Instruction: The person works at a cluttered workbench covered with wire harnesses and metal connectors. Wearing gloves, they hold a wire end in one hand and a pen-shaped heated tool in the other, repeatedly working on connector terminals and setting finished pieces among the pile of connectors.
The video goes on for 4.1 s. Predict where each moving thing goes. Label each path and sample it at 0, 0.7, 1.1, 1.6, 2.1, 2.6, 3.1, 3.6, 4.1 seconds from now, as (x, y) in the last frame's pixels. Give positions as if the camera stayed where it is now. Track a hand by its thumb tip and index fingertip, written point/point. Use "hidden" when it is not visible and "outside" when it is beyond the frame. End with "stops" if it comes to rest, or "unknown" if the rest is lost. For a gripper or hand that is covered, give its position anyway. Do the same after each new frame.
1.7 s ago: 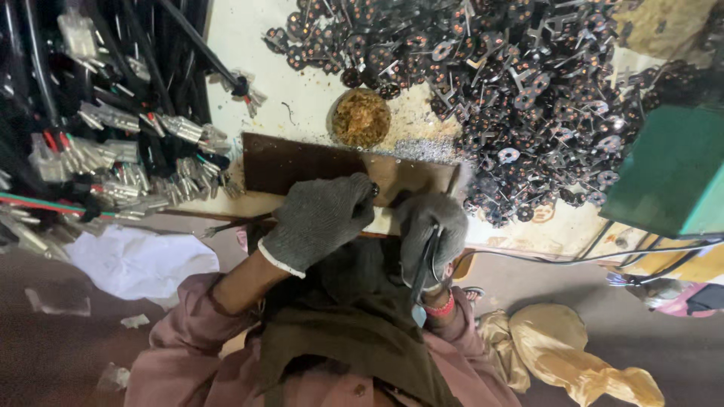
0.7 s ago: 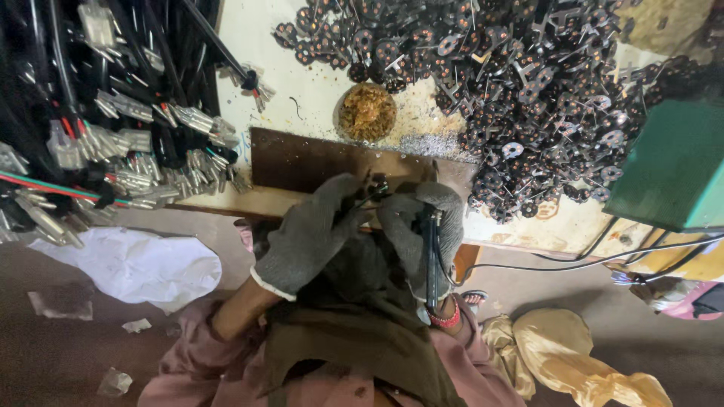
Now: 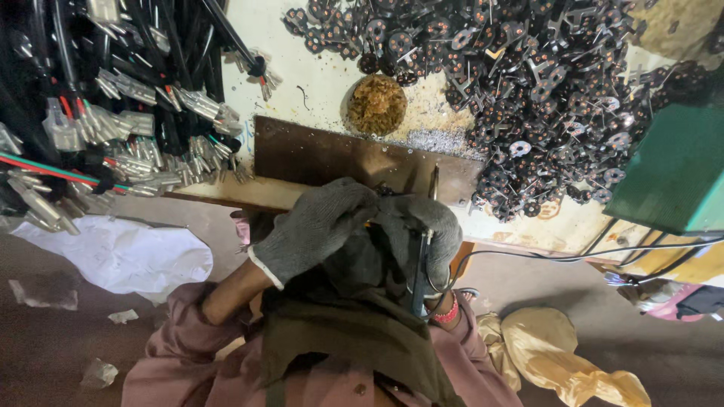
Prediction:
blue-handled soldering iron: (425, 246) (444, 236) (443, 234) (416, 228) (409, 230) (417, 226) (418, 249) (401, 248) (412, 250)
black wire harness: (369, 222) (383, 206) (228, 201) (376, 209) (382, 205) (249, 211) stops
round black contact disc: (382, 190) (386, 180) (324, 72) (377, 183) stops
left hand: (367, 212)/(369, 200) (378, 212)/(376, 206) (340, 111)/(330, 109) (366, 212)/(365, 202) (370, 206)/(373, 195) (369, 194)/(368, 180) stops
right hand: (392, 224)/(416, 211) (393, 212)/(431, 198) (410, 199)/(434, 194) (383, 197)/(403, 186) (384, 201)/(403, 183) (378, 194)/(395, 175) (389, 233)/(396, 219) (384, 227)/(395, 222) (395, 224)/(406, 221)

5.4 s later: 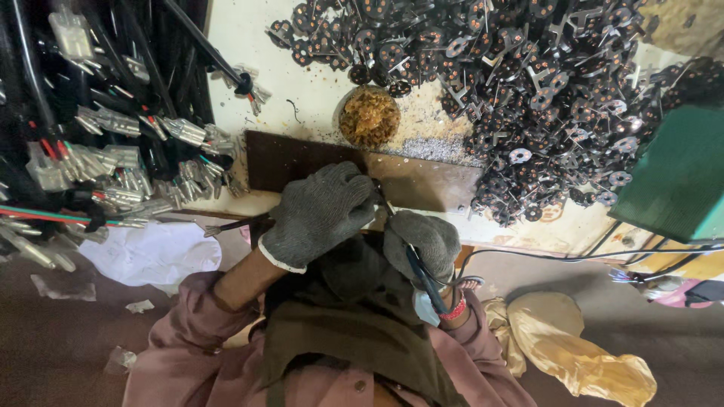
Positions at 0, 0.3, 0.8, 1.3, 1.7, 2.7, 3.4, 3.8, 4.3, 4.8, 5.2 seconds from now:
blue-handled soldering iron: (408, 251) (406, 252) (469, 288) (461, 218) (434, 232) (405, 234) (468, 244) (464, 242) (510, 272) (447, 255) (457, 260)
black wire harness: (247, 222) (247, 221) (221, 226) (224, 225) (224, 225) (249, 221) (379, 178) hidden hidden hidden hidden
black wire harness: hidden hidden hidden hidden hidden hidden hidden hidden hidden (373, 212) (358, 207)
round black contact disc: (376, 185) (376, 185) (347, 183) (353, 179) (353, 180) hidden hidden hidden hidden hidden hidden
left hand: (373, 206)/(363, 194) (371, 209)/(362, 195) (340, 185)/(335, 185) (345, 187)/(343, 184) (344, 188)/(340, 185) (379, 207)/(374, 179) (336, 181)/(337, 168) (386, 168)/(389, 128) (218, 37)/outside (363, 221)/(380, 210) (345, 217)/(345, 210)
right hand: (385, 233)/(400, 227) (389, 228)/(399, 226) (470, 240)/(465, 227) (441, 156)/(464, 152) (418, 197)/(427, 189) (397, 217)/(388, 200) (471, 210)/(477, 197) (460, 201)/(457, 190) (516, 236)/(511, 226) (427, 209)/(427, 204) (428, 224)/(429, 220)

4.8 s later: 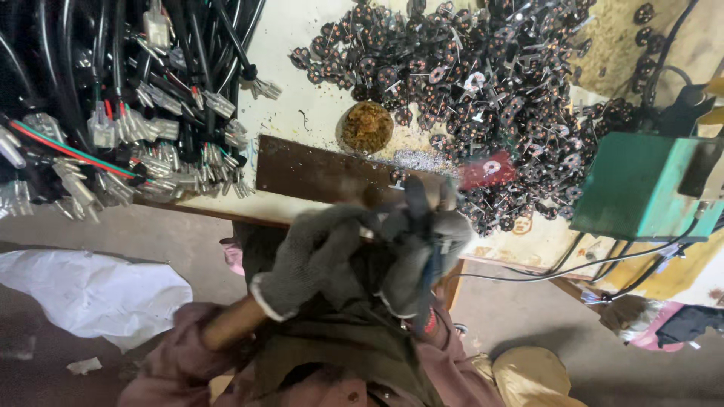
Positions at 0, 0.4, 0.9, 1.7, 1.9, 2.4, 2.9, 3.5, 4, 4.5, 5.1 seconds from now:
blue-handled soldering iron: (433, 260) (443, 263) (403, 240) (409, 268) (410, 267) (419, 253) (416, 249) (410, 230) (401, 274) (388, 261) (390, 260)
black wire harness: (368, 217) (352, 218) (351, 213) (358, 229) (357, 241) (361, 229) (347, 186) (333, 185) (244, 229) stops
round black contact disc: (397, 179) (397, 179) (397, 179) (397, 179) (397, 179) (397, 179) (397, 179) (383, 185) (362, 185) stops
left hand: (360, 222)/(373, 218) (340, 227)/(340, 222) (337, 223)/(334, 213) (347, 240)/(348, 228) (348, 236)/(353, 231) (351, 233)/(353, 226) (347, 194)/(338, 190) (331, 187)/(324, 182) (349, 203)/(345, 197) (355, 203)/(346, 197) (357, 210)/(351, 204)
right hand: (414, 218)/(414, 215) (416, 229)/(417, 227) (363, 227)/(389, 202) (377, 246)/(398, 224) (372, 248)/(383, 235) (373, 235)/(399, 220) (394, 212)/(412, 203) (385, 196)/(402, 187) (386, 249)/(393, 239) (371, 251)/(378, 237) (369, 249)/(383, 233)

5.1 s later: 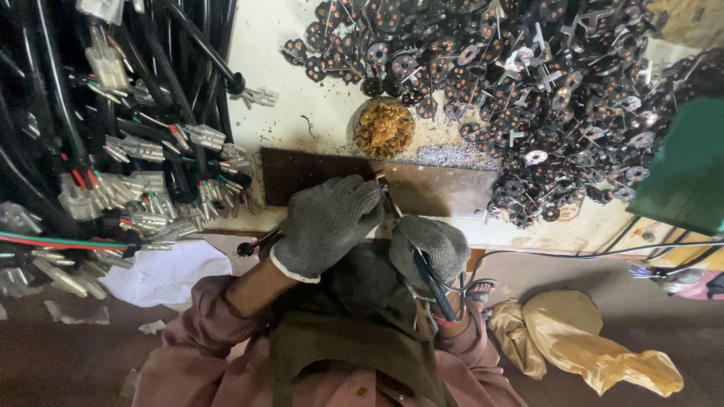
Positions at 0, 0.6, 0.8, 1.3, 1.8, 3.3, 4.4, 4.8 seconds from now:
blue-handled soldering iron: (416, 254) (419, 253) (418, 252) (414, 253) (417, 254) (423, 232) (437, 253) (444, 248)
black wire harness: (262, 240) (264, 239) (263, 239) (263, 239) (263, 240) (259, 235) (381, 216) (387, 208)
left hand: (378, 204)/(370, 199) (375, 200)/(371, 193) (376, 201)/(370, 197) (376, 205)/(367, 202) (377, 205)/(370, 199) (382, 219)/(368, 202) (371, 227)/(374, 212) (380, 212)/(374, 205)
right hand: (393, 241)/(407, 227) (400, 240)/(407, 226) (404, 243)/(413, 223) (393, 243)/(402, 229) (395, 239)/(407, 226) (394, 200)/(408, 195) (391, 223)/(420, 210) (408, 215)/(430, 215)

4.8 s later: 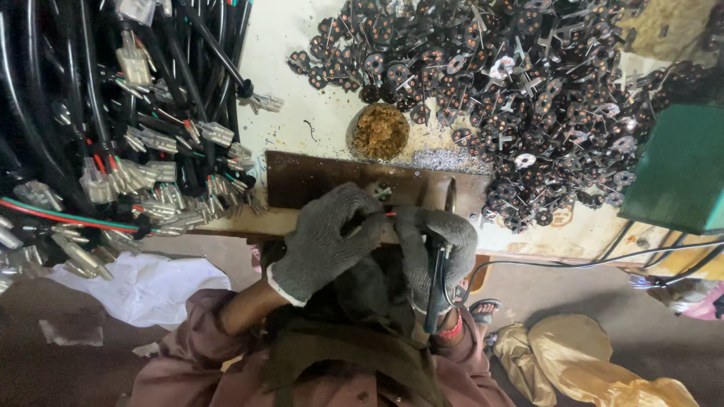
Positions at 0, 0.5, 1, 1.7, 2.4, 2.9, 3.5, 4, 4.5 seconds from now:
blue-handled soldering iron: (441, 254) (448, 248) (418, 248) (417, 245) (422, 240) (435, 275) (414, 273) stops
black wire harness: (385, 214) (345, 151) (379, 211) (383, 208) (262, 247) stops
round black contact disc: (381, 191) (327, 116) (379, 200) (386, 197) stops
left hand: (378, 215)/(372, 208) (345, 162)/(336, 152) (371, 235)/(371, 220) (377, 211)/(372, 204) (378, 207)/(373, 197) (377, 206)/(372, 198) (378, 225)/(379, 206) (381, 221)/(379, 200) (378, 217)/(375, 199)
right hand: (406, 223)/(427, 221) (418, 213)/(431, 207) (385, 224)/(397, 203) (394, 211)/(398, 197) (383, 221)/(401, 195) (403, 242)/(409, 231) (393, 258)/(401, 248) (397, 260)/(403, 245) (398, 262)/(406, 246)

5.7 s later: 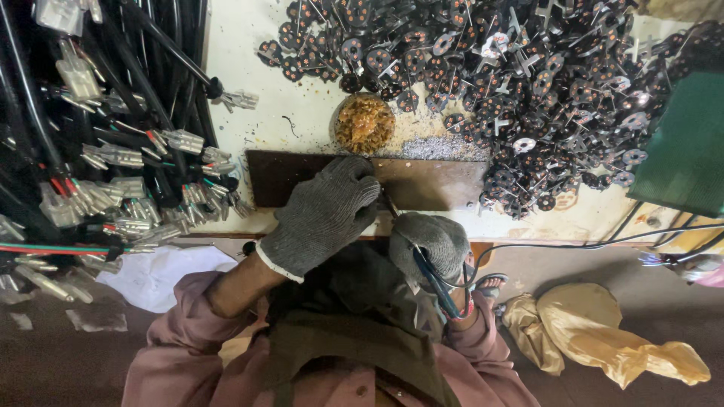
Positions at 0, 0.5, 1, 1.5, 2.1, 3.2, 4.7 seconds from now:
blue-handled soldering iron: (415, 251) (413, 255) (471, 307) (441, 203) (409, 244) (402, 225) (453, 215)
black wire harness: (252, 246) (253, 246) (229, 252) (233, 253) (234, 250) (260, 238) hidden
round black contact disc: (380, 187) (381, 188) (347, 191) (354, 185) (354, 187) hidden hidden
left hand: (371, 209)/(369, 189) (371, 210)/(368, 193) (344, 195)/(337, 192) (341, 186)/(338, 187) (345, 189)/(337, 189) (370, 208)/(372, 186) outside
right hand: (407, 241)/(406, 230) (406, 248)/(405, 234) (440, 250)/(447, 223) (416, 150)/(427, 131) (403, 211)/(397, 189) (385, 191)/(404, 185) (420, 185)/(452, 175)

